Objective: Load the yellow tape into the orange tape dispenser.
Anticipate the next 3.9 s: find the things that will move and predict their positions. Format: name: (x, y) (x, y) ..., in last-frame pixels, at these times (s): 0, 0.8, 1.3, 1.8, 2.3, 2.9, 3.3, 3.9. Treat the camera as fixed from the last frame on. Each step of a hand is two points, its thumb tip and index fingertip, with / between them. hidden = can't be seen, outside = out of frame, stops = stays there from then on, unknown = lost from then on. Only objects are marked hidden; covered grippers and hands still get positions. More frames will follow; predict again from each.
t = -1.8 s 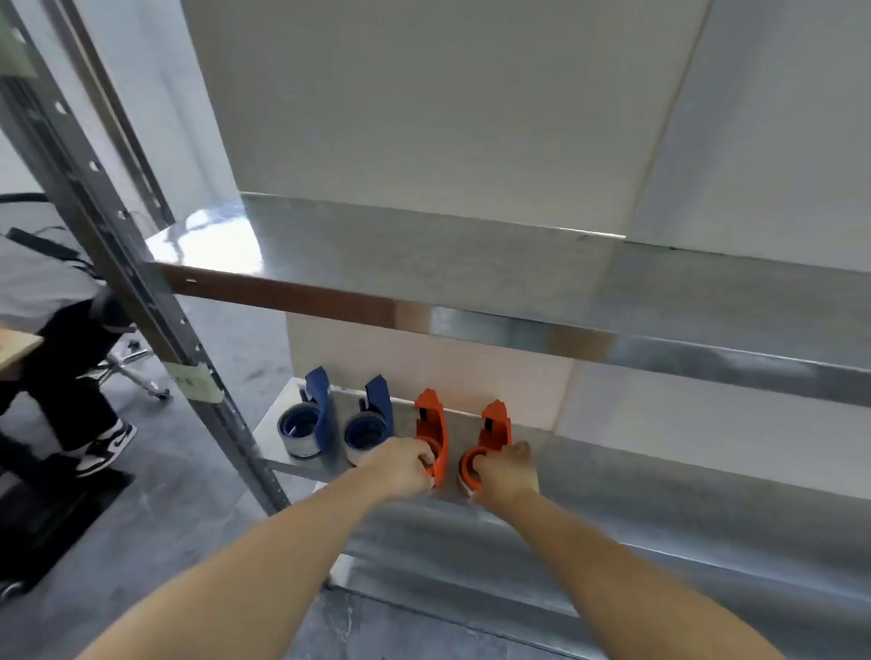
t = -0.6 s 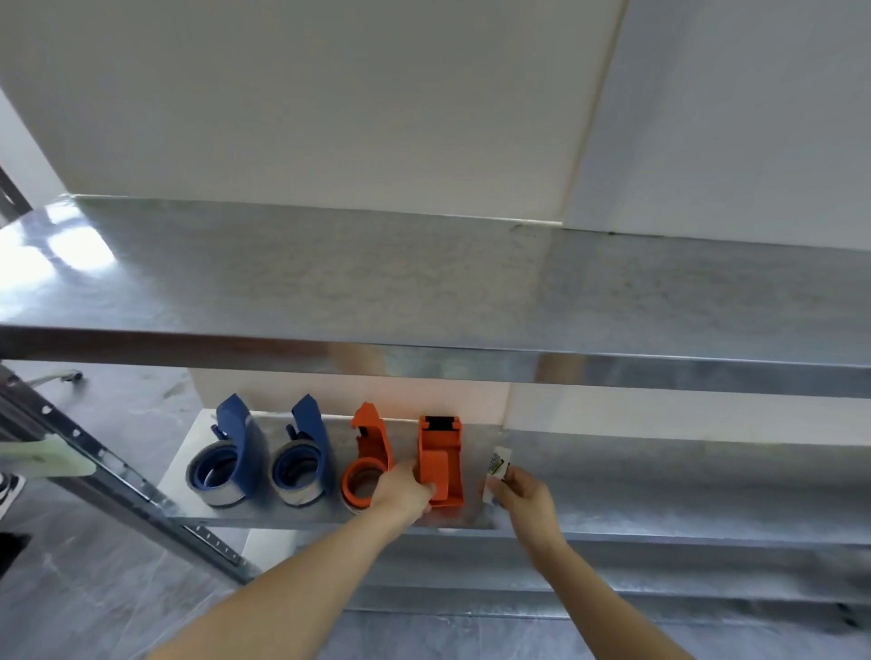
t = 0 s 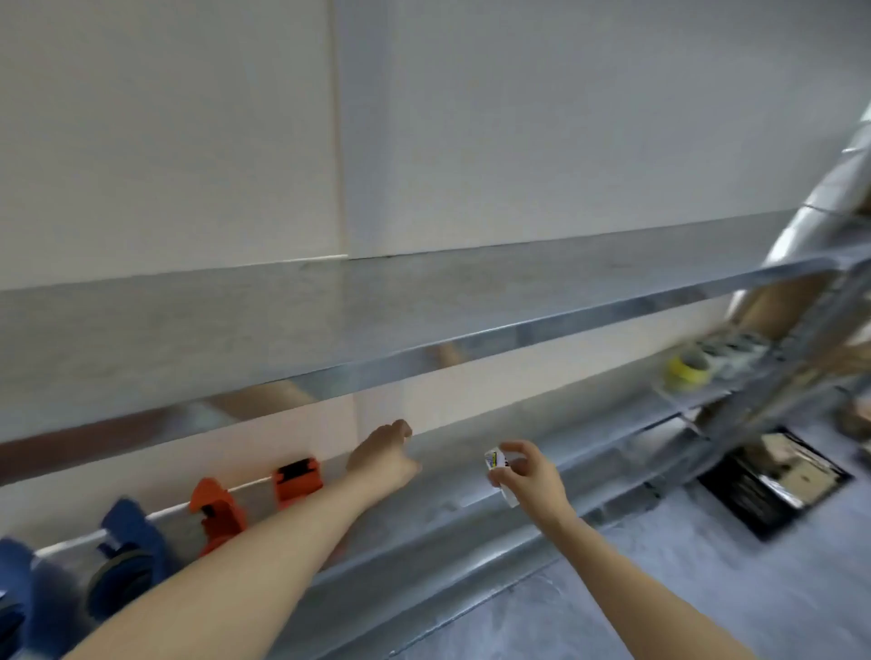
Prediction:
yellow tape roll: (689, 369) (689, 369) (689, 369) (689, 364) (655, 355) (664, 397) (656, 431) (592, 531)
thin used-up tape roll: (501, 475) (842, 436) (814, 374) (761, 346) (719, 344) (705, 357) (705, 359) hidden
left hand: (416, 463)/(407, 435) (737, 446)/(719, 426) (727, 385)/(713, 375) (688, 367)/(680, 370) (658, 362)/(650, 357) (678, 413)/(667, 413) (669, 450)/(665, 453) (609, 555)/(577, 536)
right hand: (495, 476)/(498, 452) (828, 442)/(817, 424) (805, 379)/(794, 367) (753, 357)/(746, 350) (713, 360)/(713, 361) (693, 373)/(697, 373) (674, 381)/(659, 374) (590, 444)/(567, 432)

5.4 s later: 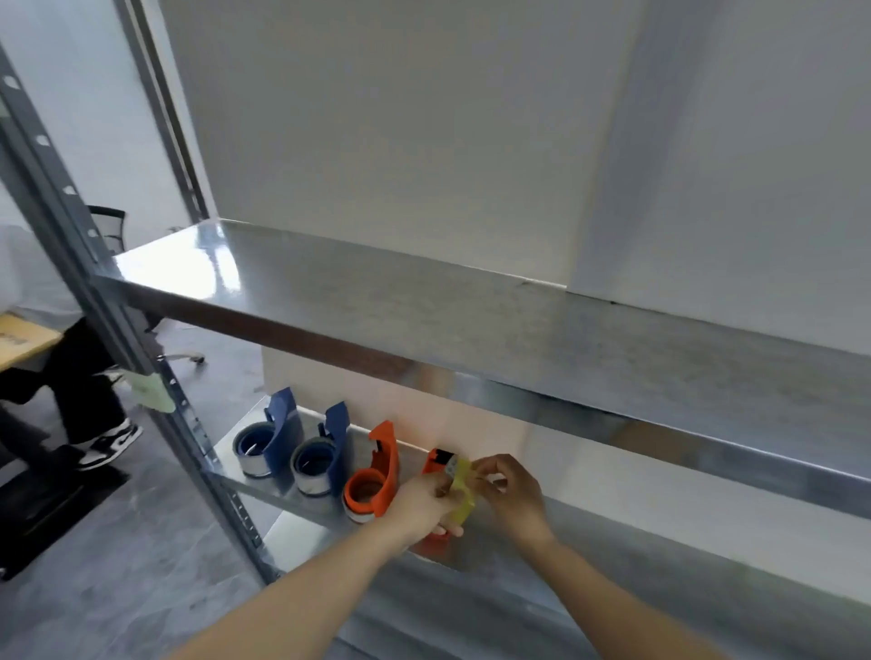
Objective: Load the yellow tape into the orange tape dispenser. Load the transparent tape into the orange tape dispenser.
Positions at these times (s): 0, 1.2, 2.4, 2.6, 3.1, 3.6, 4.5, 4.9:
orange tape dispenser: (435, 501) (439, 489) (432, 461) (419, 482) (411, 473) (400, 458) (431, 490) (406, 486)
yellow tape roll: (459, 491) (435, 493) (409, 487) (393, 509) (385, 504) (391, 489) (425, 504) (413, 501)
left hand: (464, 489)/(469, 486) (444, 474)/(453, 489) (436, 479)/(442, 489) (420, 493)/(432, 502) (405, 501)/(422, 506) (409, 470)/(423, 498) (430, 493)/(435, 498) (399, 478)/(407, 489)
right hand: (473, 479)/(476, 479) (440, 481)/(432, 479) (467, 403)/(475, 412) (465, 408)/(462, 431) (441, 423)/(442, 427) (455, 419)/(440, 426) (454, 470)/(474, 477) (409, 449)/(411, 448)

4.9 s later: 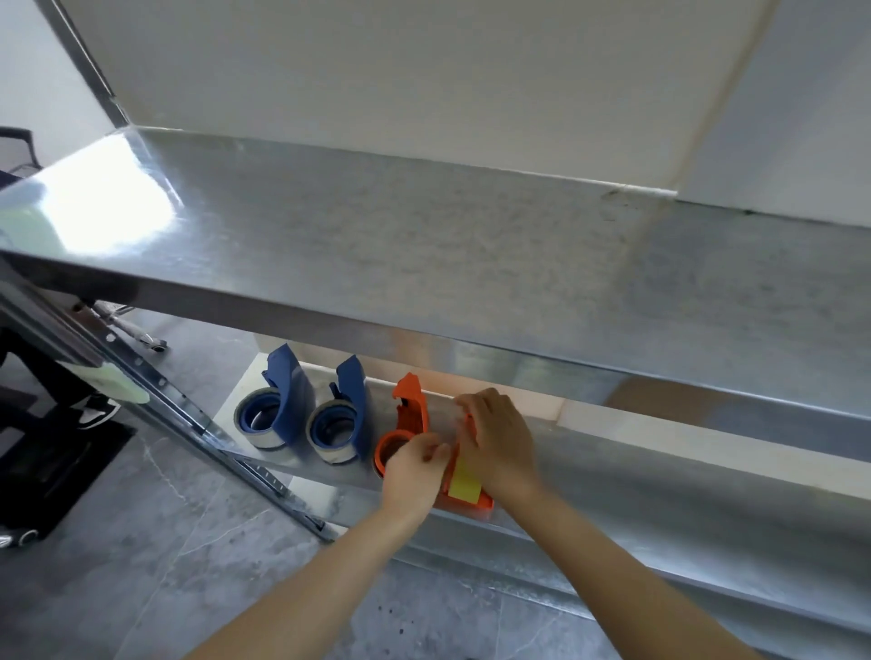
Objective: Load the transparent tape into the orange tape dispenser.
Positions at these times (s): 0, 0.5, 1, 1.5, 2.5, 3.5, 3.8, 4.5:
orange tape dispenser: (404, 426) (410, 417) (415, 440) (421, 444) hidden hidden hidden hidden
thin used-up tape roll: (392, 457) (388, 452) (444, 414) (515, 413) outside outside outside outside
left hand: (441, 447)/(451, 458) (372, 484)/(379, 491) (388, 442)/(397, 454) (407, 431)/(407, 405) outside outside outside outside
right hand: (451, 416)/(452, 413) (390, 465)/(387, 462) (442, 416)/(436, 419) (515, 437)/(513, 436) outside outside outside outside

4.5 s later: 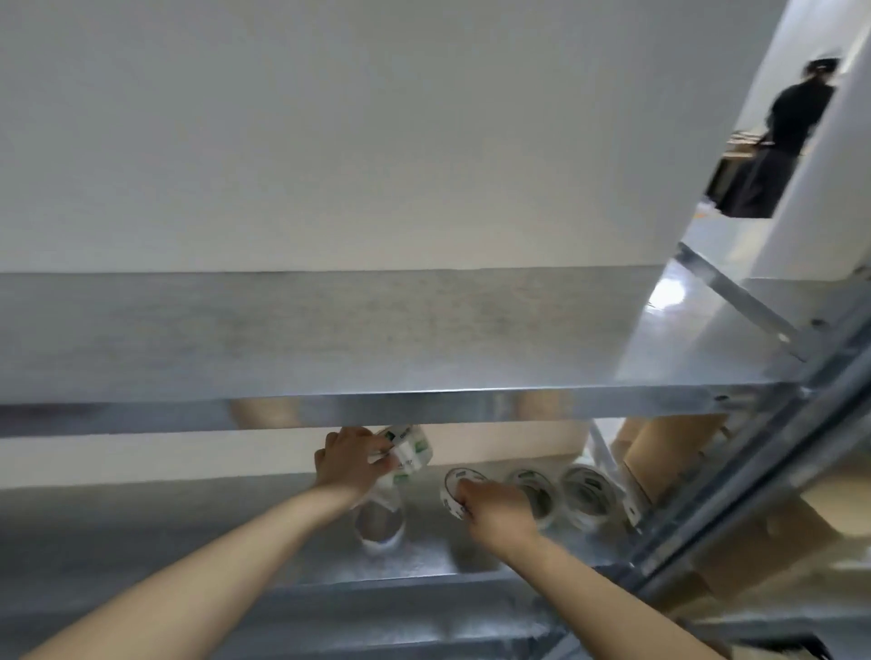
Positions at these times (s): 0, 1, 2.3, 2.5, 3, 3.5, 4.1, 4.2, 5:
transparent tape roll with green label: (404, 450) outside outside outside outside outside outside outside outside
left hand: (392, 452)/(391, 441) outside outside outside outside outside outside outside outside
right hand: (475, 505)/(468, 500) outside outside outside outside outside outside outside outside

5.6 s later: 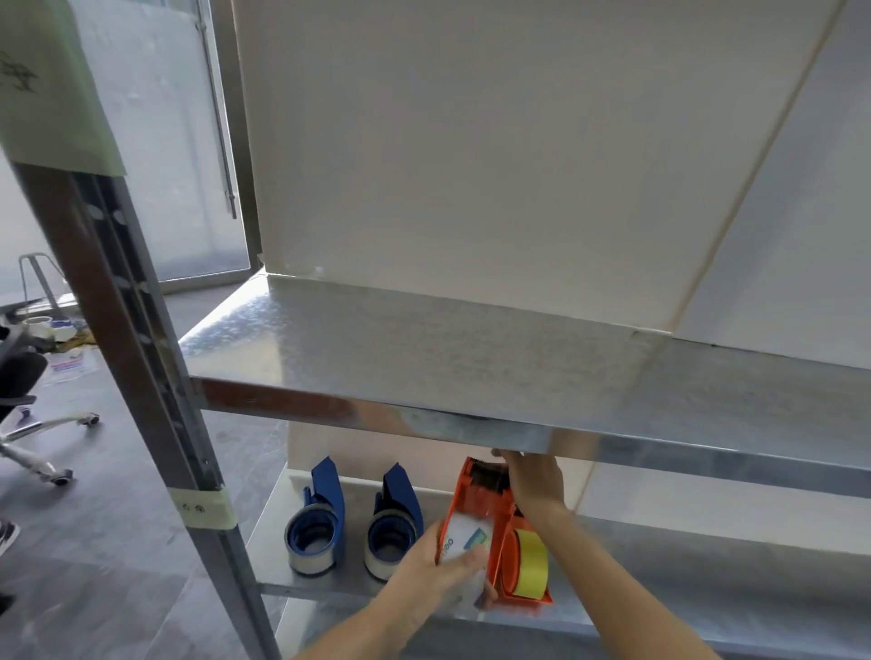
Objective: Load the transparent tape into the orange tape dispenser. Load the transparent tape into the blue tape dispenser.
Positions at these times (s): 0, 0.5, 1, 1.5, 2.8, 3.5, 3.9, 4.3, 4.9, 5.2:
orange tape dispenser: (476, 521) (463, 521) (450, 509) (458, 545) (472, 540) stops
blue tape dispenser: (395, 524) (395, 524) (395, 524) (395, 524) (394, 512) (398, 545) (396, 529) (399, 535) (402, 526) (402, 526)
transparent tape roll with green label: (465, 558) (451, 564) (444, 544) (459, 562) (474, 552) stops
whitish used tape roll: (389, 547) (389, 547) (389, 547) (389, 547) (390, 531) (403, 520) (438, 493) (462, 492) (708, 565) outside
left hand: (490, 557)/(483, 534) (480, 564)/(468, 527) (465, 519)/(465, 529) (481, 521)/(487, 546) (354, 541)/(362, 548) (387, 517)/(394, 526) (389, 539)/(396, 537) (411, 519)/(406, 487) (653, 573)/(637, 525) outside/(838, 596)
right hand: (503, 454)/(498, 466) (474, 470)/(473, 469) (478, 455)/(459, 476) (480, 507)/(463, 538) (376, 558)/(369, 541) (407, 510)/(409, 511) (442, 485)/(447, 490) (470, 496)/(475, 490) (733, 573)/(727, 551) outside

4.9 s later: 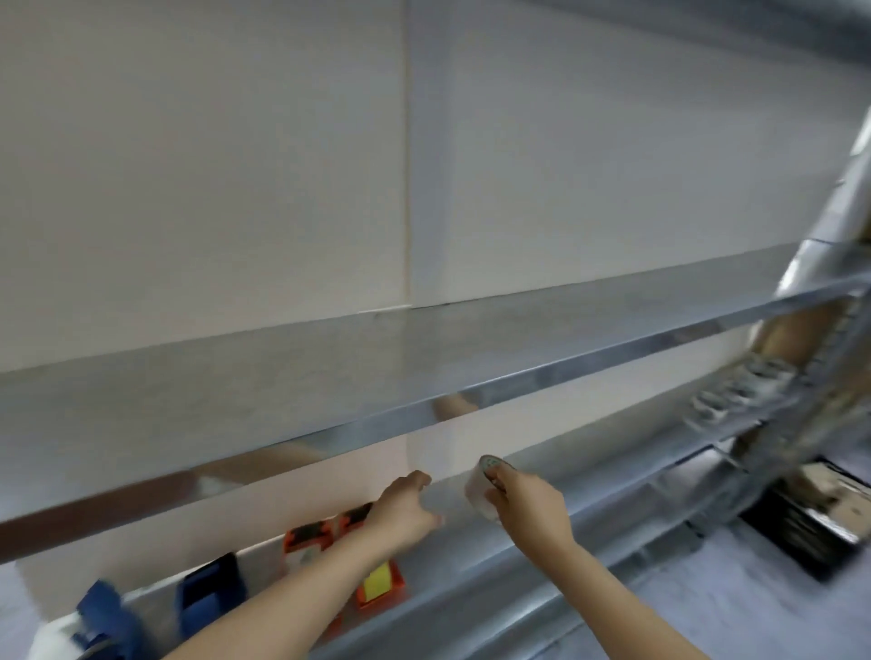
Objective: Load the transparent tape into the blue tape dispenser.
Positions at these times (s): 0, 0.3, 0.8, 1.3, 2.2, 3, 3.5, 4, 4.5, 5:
transparent tape roll with green label: (746, 385) (746, 385) (746, 385) (746, 385) (741, 384) (709, 362) (673, 397) (668, 502) (611, 642) outside
whitish used tape roll: (486, 487) (671, 480) outside outside (839, 352) (795, 361) (804, 350) hidden hidden hidden
left hand: (452, 516)/(437, 480) (601, 496)/(580, 459) (787, 502)/(764, 477) (832, 431)/(819, 422) (784, 377)/(772, 371) (753, 346)/(746, 351) (726, 384)/(720, 379) (730, 494)/(738, 488) (690, 624)/(683, 617) (446, 653)/(435, 642)
right hand: (502, 484)/(497, 468) (681, 478)/(668, 457) outside outside (834, 359)/(827, 358) (787, 377)/(770, 374) (734, 358)/(723, 356) (690, 416)/(676, 422) (615, 506)/(599, 513) (423, 608)/(386, 645)

